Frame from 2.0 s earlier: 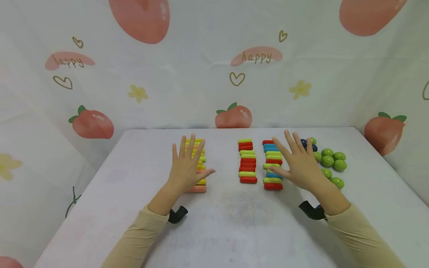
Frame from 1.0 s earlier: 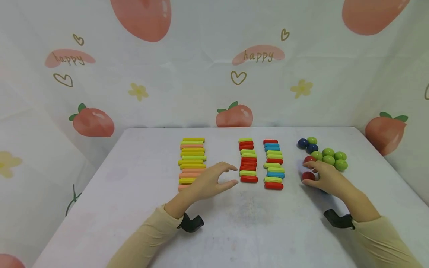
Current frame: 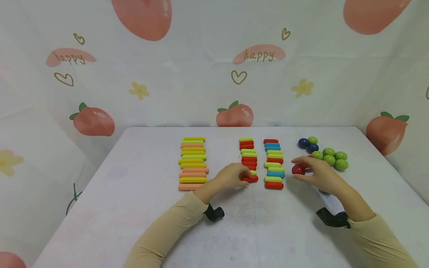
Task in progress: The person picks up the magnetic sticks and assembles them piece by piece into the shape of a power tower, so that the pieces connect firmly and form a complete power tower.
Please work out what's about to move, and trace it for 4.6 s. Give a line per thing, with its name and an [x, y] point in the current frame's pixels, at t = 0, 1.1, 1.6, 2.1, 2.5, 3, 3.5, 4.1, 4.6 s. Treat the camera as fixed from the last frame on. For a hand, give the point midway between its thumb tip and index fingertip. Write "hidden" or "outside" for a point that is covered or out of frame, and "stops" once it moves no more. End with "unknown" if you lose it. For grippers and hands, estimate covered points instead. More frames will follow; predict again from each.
red magnetic ball: [298, 171] [262, 173] [248, 180] [230, 178] [231, 182] [238, 189] [236, 193] [229, 192] [229, 192]
red magnetic stick: [250, 179] [250, 184] [245, 200] [236, 195] [239, 199] [245, 207] [247, 209] [241, 207] [242, 207]
red magnetic stick: [273, 185] [273, 185] [273, 186] [273, 186] [271, 186] [254, 185] [250, 185] [243, 183] [243, 182]
red magnetic ball: [310, 161] [310, 161] [310, 161] [310, 161] [310, 161] [310, 161] [310, 161] [310, 161] [296, 159]
left hand: [249, 183] [248, 185] [247, 182] [231, 180] [235, 184] [242, 192] [245, 192] [238, 190] [238, 190]
right hand: [292, 171] [258, 173] [253, 178] [275, 189] [272, 190] [255, 186] [264, 177] [308, 158] [295, 159]

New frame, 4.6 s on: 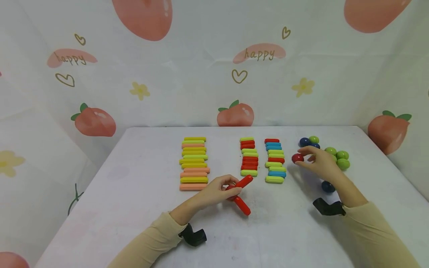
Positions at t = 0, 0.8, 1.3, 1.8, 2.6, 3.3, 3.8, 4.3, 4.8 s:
red magnetic ball: [230, 191] [240, 211] [237, 216] [235, 214] [239, 216] [248, 221] stops
red magnetic stick: [243, 206] [256, 214] [253, 215] [251, 212] [254, 211] [258, 210] stops
red magnetic stick: [244, 182] [245, 194] [238, 201] [234, 199] [235, 201] [237, 205] stops
red magnetic ball: [298, 159] [250, 180] [238, 182] [232, 180] [231, 182] [227, 190] stops
light green magnetic stick: [249, 173] [249, 173] [249, 173] [248, 175] [246, 181] [241, 184] stops
dark blue magnetic ball: [328, 186] [328, 186] [328, 186] [328, 186] [328, 186] [328, 186] [327, 186] [312, 180] [262, 176]
left hand: [239, 189] [244, 199] [239, 186] [232, 184] [232, 184] [233, 192] stops
right hand: [296, 159] [250, 180] [251, 172] [249, 178] [248, 181] [285, 166] [324, 183] [308, 180] [262, 176]

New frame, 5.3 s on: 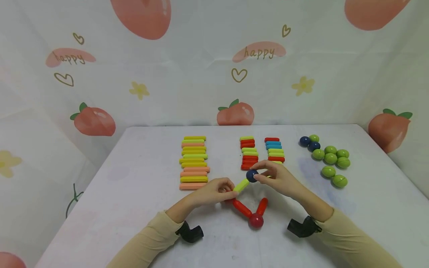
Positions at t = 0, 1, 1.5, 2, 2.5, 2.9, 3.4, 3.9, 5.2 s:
red magnetic ball: [256, 221] [263, 217] [264, 215] [262, 203] [257, 202] [255, 200] [255, 200] [252, 201] [248, 185]
red magnetic stick: [262, 207] [262, 203] [258, 199] [252, 188] [247, 187] [246, 187] [246, 187] [246, 187] [236, 177]
red magnetic stick: [242, 208] [247, 213] [247, 211] [246, 204] [241, 203] [240, 199] [239, 199] [237, 198] [235, 190]
light green magnetic stick: [241, 185] [237, 189] [237, 188] [236, 187] [234, 186] [232, 186] [232, 186] [231, 184] [224, 181]
dark blue magnetic ball: [252, 176] [241, 176] [241, 175] [240, 174] [239, 175] [239, 175] [239, 175] [240, 174] [225, 170]
red magnetic stick: [247, 167] [247, 167] [247, 167] [247, 167] [247, 167] [247, 167] [248, 168] [251, 170] [226, 162]
left hand: [235, 195] [234, 199] [235, 199] [234, 198] [232, 195] [229, 193] [224, 199] stops
right hand: [252, 175] [259, 194] [255, 194] [252, 186] [248, 186] [249, 180] [248, 168] [250, 171] [248, 163]

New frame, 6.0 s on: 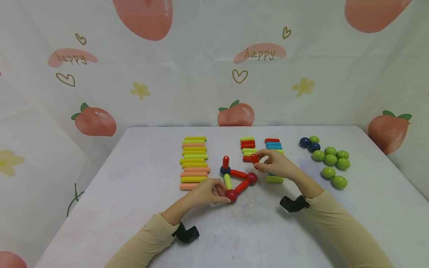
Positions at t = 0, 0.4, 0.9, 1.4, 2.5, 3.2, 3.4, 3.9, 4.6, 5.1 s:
red magnetic ball: [251, 179] [253, 177] [252, 177] [247, 175] [240, 165] stops
red magnetic stick: [242, 187] [245, 187] [245, 188] [243, 186] [243, 176] [245, 176] [246, 176] stops
red magnetic ball: [231, 196] [236, 199] [236, 200] [238, 199] [247, 190] [251, 189] [254, 189] [257, 188] stops
light green magnetic stick: [228, 182] [230, 184] [230, 186] [229, 188] [233, 184] [237, 187] [239, 188] [243, 187] stops
dark blue magnetic ball: [225, 170] [226, 173] [225, 174] [221, 176] [220, 179] [223, 184] [225, 187] [227, 189] stops
red magnetic stick: [226, 162] [226, 165] [225, 166] [220, 168] [220, 171] [224, 176] [226, 178] stops
red magnetic stick: [255, 161] [256, 170] [254, 168] [248, 166] [241, 157] stops
red magnetic stick: [248, 159] [248, 159] [248, 159] [248, 159] [253, 173] [253, 181] [255, 181] [259, 180] stops
green magnetic ball: [318, 156] [318, 156] [318, 156] [318, 156] [318, 156] [318, 156] [318, 156] [318, 156] [317, 156] [268, 146]
left hand: [226, 200] [227, 192] [225, 172] [220, 178] [220, 180] [225, 186] stops
right hand: [253, 163] [254, 172] [252, 171] [251, 158] [251, 175] [252, 184] [255, 183] [304, 147] [316, 152] [268, 143]

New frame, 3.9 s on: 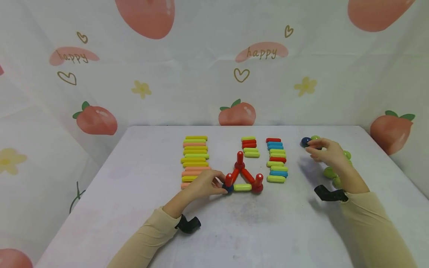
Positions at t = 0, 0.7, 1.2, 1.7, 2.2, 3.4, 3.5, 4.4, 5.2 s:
green magnetic ball: [320, 156] [319, 156] [269, 146] [243, 148] stops
green magnetic ball: [330, 173] [330, 173] [330, 173] [330, 173] hidden [320, 160] [309, 159] [266, 170] [266, 171]
right hand: [306, 146] [318, 152] [270, 143] [244, 145] [274, 142] [316, 159] [308, 158] [266, 170] [330, 163]

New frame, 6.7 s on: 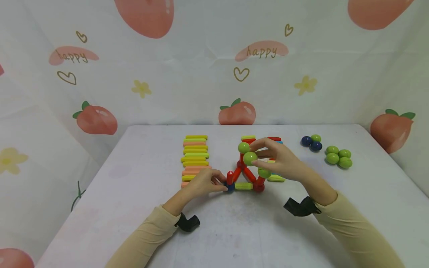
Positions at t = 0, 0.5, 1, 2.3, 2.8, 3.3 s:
green magnetic ball: [250, 159] [232, 170] stops
long peach magnetic stick: [184, 185] [184, 185] [184, 185] hidden [204, 185] [223, 161]
left hand: [225, 188] [225, 189] [225, 189] [217, 183] [207, 187] [221, 153]
right hand: [251, 158] [229, 170] [243, 164] [260, 185] stops

